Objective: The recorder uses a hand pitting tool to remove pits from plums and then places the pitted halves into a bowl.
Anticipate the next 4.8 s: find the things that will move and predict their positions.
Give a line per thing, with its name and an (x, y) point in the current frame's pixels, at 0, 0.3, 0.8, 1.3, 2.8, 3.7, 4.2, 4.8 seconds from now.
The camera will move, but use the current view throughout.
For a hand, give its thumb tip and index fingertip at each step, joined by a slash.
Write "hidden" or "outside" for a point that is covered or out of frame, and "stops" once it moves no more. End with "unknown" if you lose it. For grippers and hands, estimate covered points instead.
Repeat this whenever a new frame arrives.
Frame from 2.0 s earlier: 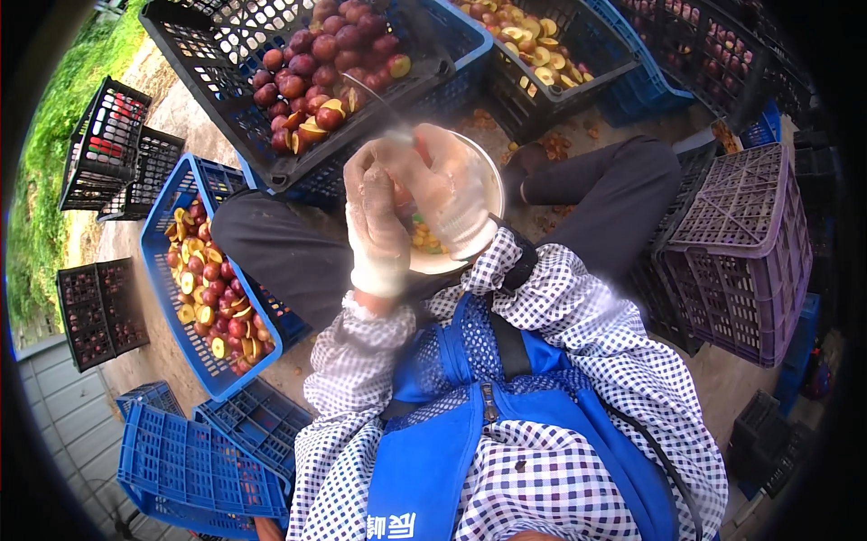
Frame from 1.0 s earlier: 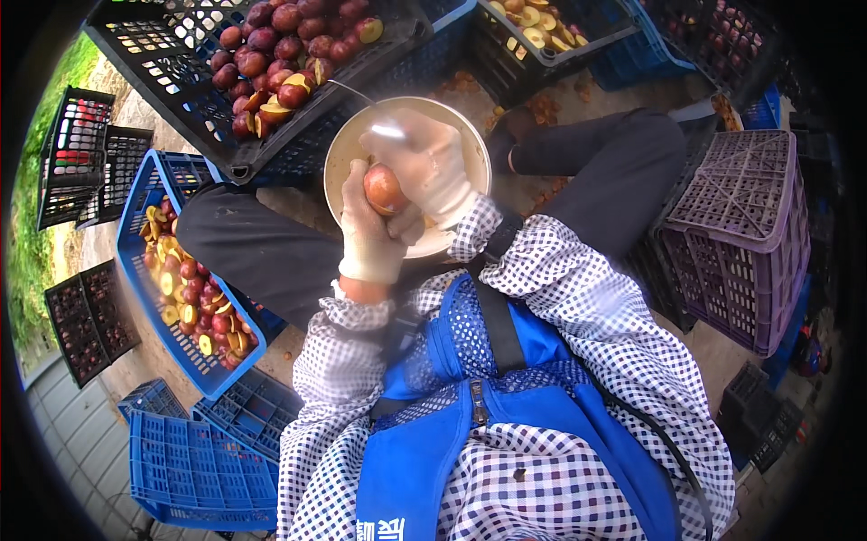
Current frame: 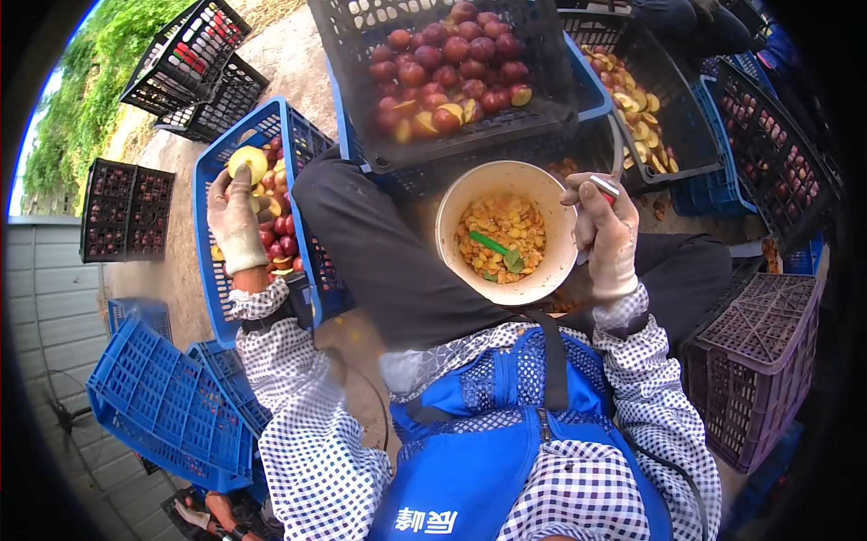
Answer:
curved knife with red handle: (610, 180) (611, 206) (586, 216) (554, 221) (509, 232) (511, 237) (513, 235) (520, 237)
red plum: hidden hidden hidden (520, 54) (501, 243) (487, 214) (499, 216) (507, 216)
left hand: (241, 163)/(243, 168) (427, 60)/(411, 70) (484, 79)/(468, 78) (531, 70)/(526, 40) (488, 220)/(503, 231) (439, 189)/(496, 189) (506, 216)/(515, 204) (513, 231)/(521, 200)
right hand: (589, 184)/(576, 181) (594, 203)/(584, 204) (571, 213)/(564, 215) (544, 221)/(532, 224) (513, 259)/(521, 246) (503, 255)/(522, 255) (510, 243)/(515, 221) (502, 258)/(495, 229)

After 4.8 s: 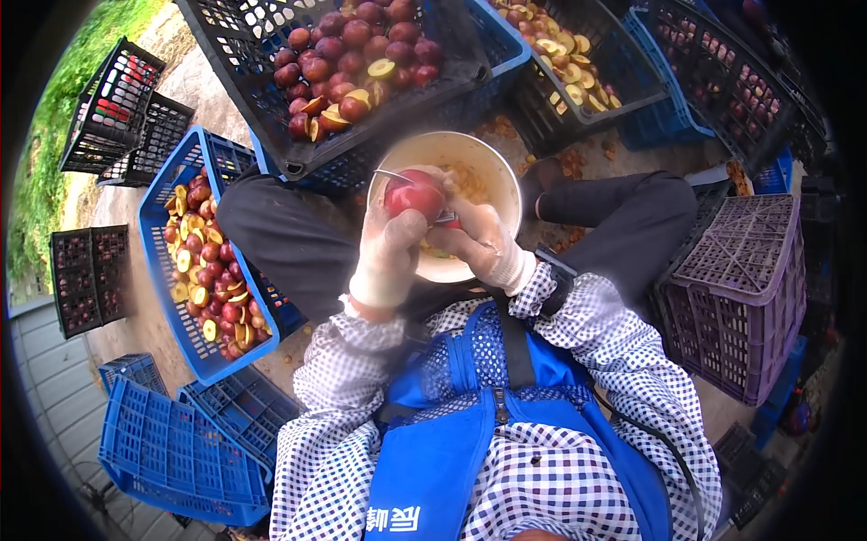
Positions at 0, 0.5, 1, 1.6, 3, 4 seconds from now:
curved knife with red handle: (443, 214) (453, 224) (483, 207) (492, 140) (511, 147) (502, 157)
red plum: (413, 197) (409, 215) (393, 213) (460, 196) (177, 186) hidden
left hand: (418, 213)/(431, 176) (436, 242)/(420, 204) (405, 231)/(395, 193) (489, 220)/(445, 163) (145, 171)/(158, 173) (399, 75)/(377, 53)
right hand: (427, 240)/(415, 212) (454, 246)/(451, 233) (498, 233)/(503, 221) (465, 172)/(461, 152) (488, 155)/(480, 161) (483, 160)/(471, 173)

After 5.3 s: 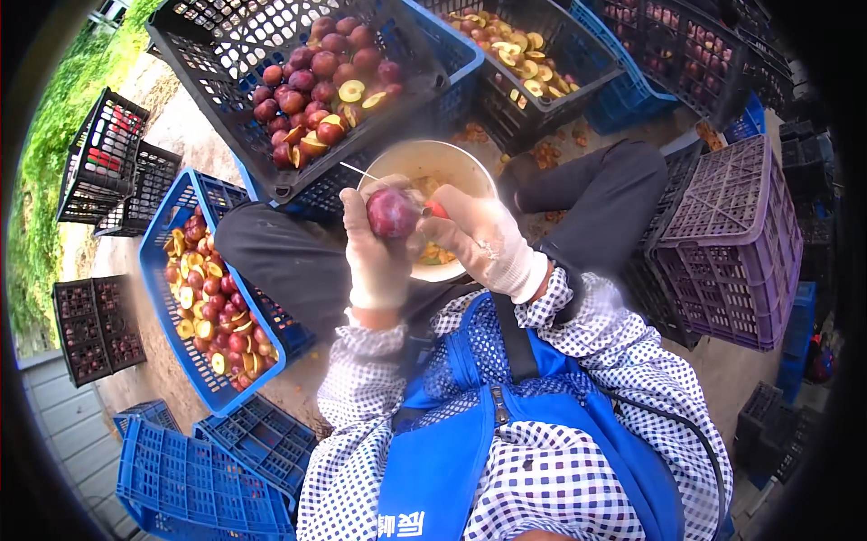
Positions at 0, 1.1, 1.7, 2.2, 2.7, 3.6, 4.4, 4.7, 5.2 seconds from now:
curved knife with red handle: (417, 200) (423, 208) (412, 213) (418, 210) (420, 200) (462, 132) (393, 147) (459, 132) (449, 139)
red plum: (393, 212) (384, 193) (385, 199) (398, 199) (401, 194) (391, 184) (432, 191) (445, 193) (441, 214)
left hand: (343, 192)/(398, 178) (337, 195)/(384, 166) (355, 201)/(392, 176) (401, 199)/(418, 181) (434, 204)/(409, 178) (406, 209)/(395, 151) (366, 161)/(390, 147) (415, 158)/(456, 171) (435, 187)/(448, 186)
right hand: (426, 225)/(438, 219) (424, 226)/(438, 219) (410, 236)/(410, 227) (424, 233)/(413, 236) (425, 223)/(399, 218) (455, 149)/(441, 157) (385, 158)/(402, 160) (443, 148)/(445, 156) (429, 156)/(436, 158)

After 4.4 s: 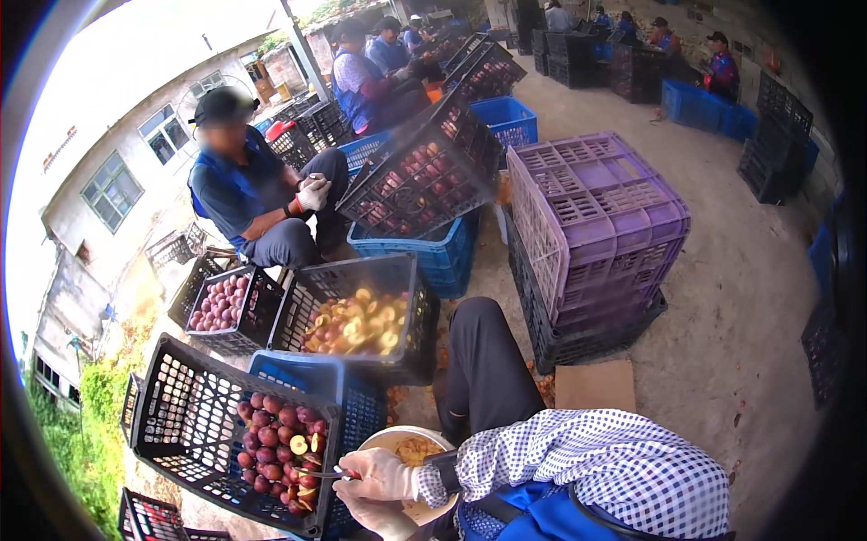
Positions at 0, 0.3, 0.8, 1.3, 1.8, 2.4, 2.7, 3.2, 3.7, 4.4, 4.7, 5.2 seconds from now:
curved knife with red handle: (339, 475) (359, 441) (359, 447) (363, 420) (390, 392) (392, 407) (394, 425) (353, 445) (390, 486) (381, 490) (386, 494) (376, 498)
red plum: (380, 479) (389, 473) (398, 485) (284, 530) hidden hidden hidden hidden hidden hidden hidden hidden
red plum: hidden hidden hidden hidden hidden hidden (278, 420) (336, 474) (388, 491) (359, 504) (363, 505) (353, 507)
left hand: (336, 488)/(344, 468) (359, 466)/(388, 453) (380, 475)/(390, 466) (275, 526)/(279, 518) outside (302, 417)/(291, 410) (285, 417)/(274, 414) (310, 480)/(329, 456) (366, 492)/(381, 480) (323, 518)/(357, 487) (326, 520)/(361, 489) (342, 514)/(354, 491)
right hand: (338, 485)/(351, 475) (358, 458)/(367, 457) (359, 464)/(366, 460) (355, 430)/(371, 440) (383, 397)/(393, 418) (384, 411)/(402, 432) (392, 434)/(398, 446) (358, 452)/(370, 460) (396, 495)/(406, 478) (387, 501)/(403, 488) (392, 506)/(405, 492) (381, 509)/(380, 502)

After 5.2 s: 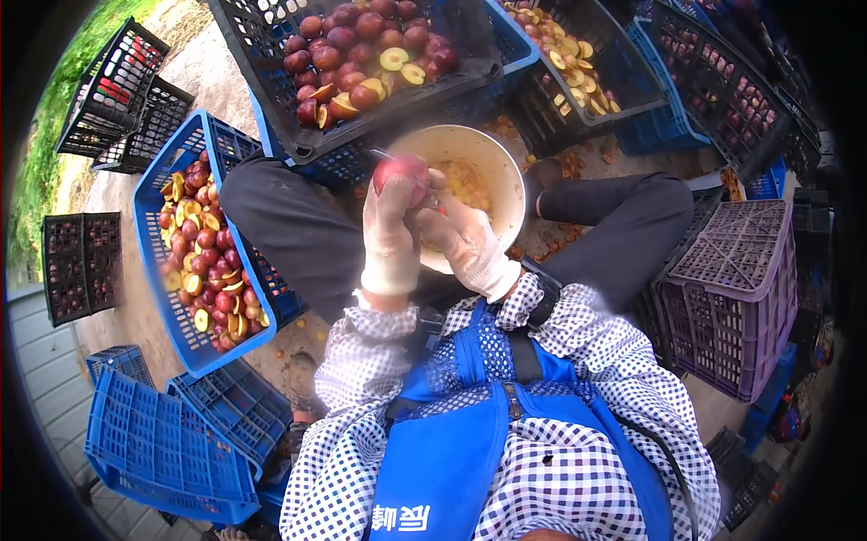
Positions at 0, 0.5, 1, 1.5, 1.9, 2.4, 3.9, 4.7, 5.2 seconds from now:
curved knife with red handle: (428, 197) (445, 193) (446, 204) (466, 196) (520, 236) (579, 153) (466, 126) (412, 159) (482, 149)
red plum: (401, 181) (416, 187) (410, 183) (406, 201) (460, 235) (405, 193) (445, 176) (442, 204) (460, 205)
left hand: (387, 179)/(418, 165) (444, 208)/(415, 164) (436, 207)/(424, 159) (429, 228)/(412, 191) (461, 255)/(460, 210) (429, 231)/(423, 163) (459, 169)/(438, 143) (442, 180)/(463, 175) (435, 185)/(454, 174)
right hand: (423, 216)/(421, 203) (446, 212)/(431, 211) (445, 220)/(425, 221) (475, 214)/(472, 217) (535, 255)/(537, 247) (559, 177)/(547, 177) (450, 141)/(441, 152) (419, 167)/(432, 151) (464, 164)/(464, 171)

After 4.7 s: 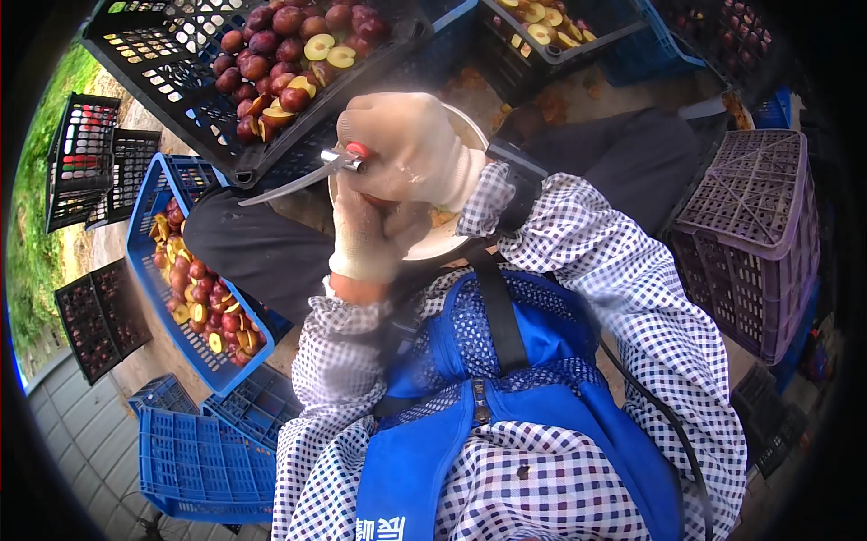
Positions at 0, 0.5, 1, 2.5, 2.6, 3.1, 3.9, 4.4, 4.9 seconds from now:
curved knife with red handle: (335, 162) (413, 128) (544, 76) (423, 155) (398, 175) (387, 211) (399, 196) (392, 198) (368, 185)
red plum: (382, 200) (405, 194) (179, 260) hidden hidden hidden hidden hidden hidden
red plum: hidden hidden hidden (326, 178) (329, 189) (374, 220) (337, 195) (349, 198) (332, 189)
left hand: (375, 174)/(403, 159) (371, 180)/(397, 158) (180, 234)/(182, 229) (267, 175)/(325, 128) (272, 179)/(334, 140) (328, 180)/(381, 190) (304, 218)/(343, 165) (335, 208)/(358, 164) (345, 189)/(351, 167)
right hand: (346, 168)/(355, 146) (395, 150)/(401, 155) (510, 80)/(508, 93) (433, 177)/(418, 183) (408, 207)/(404, 199) (387, 236)/(410, 217) (401, 222)/(422, 211) (386, 223)/(411, 209) (373, 212)/(371, 193)

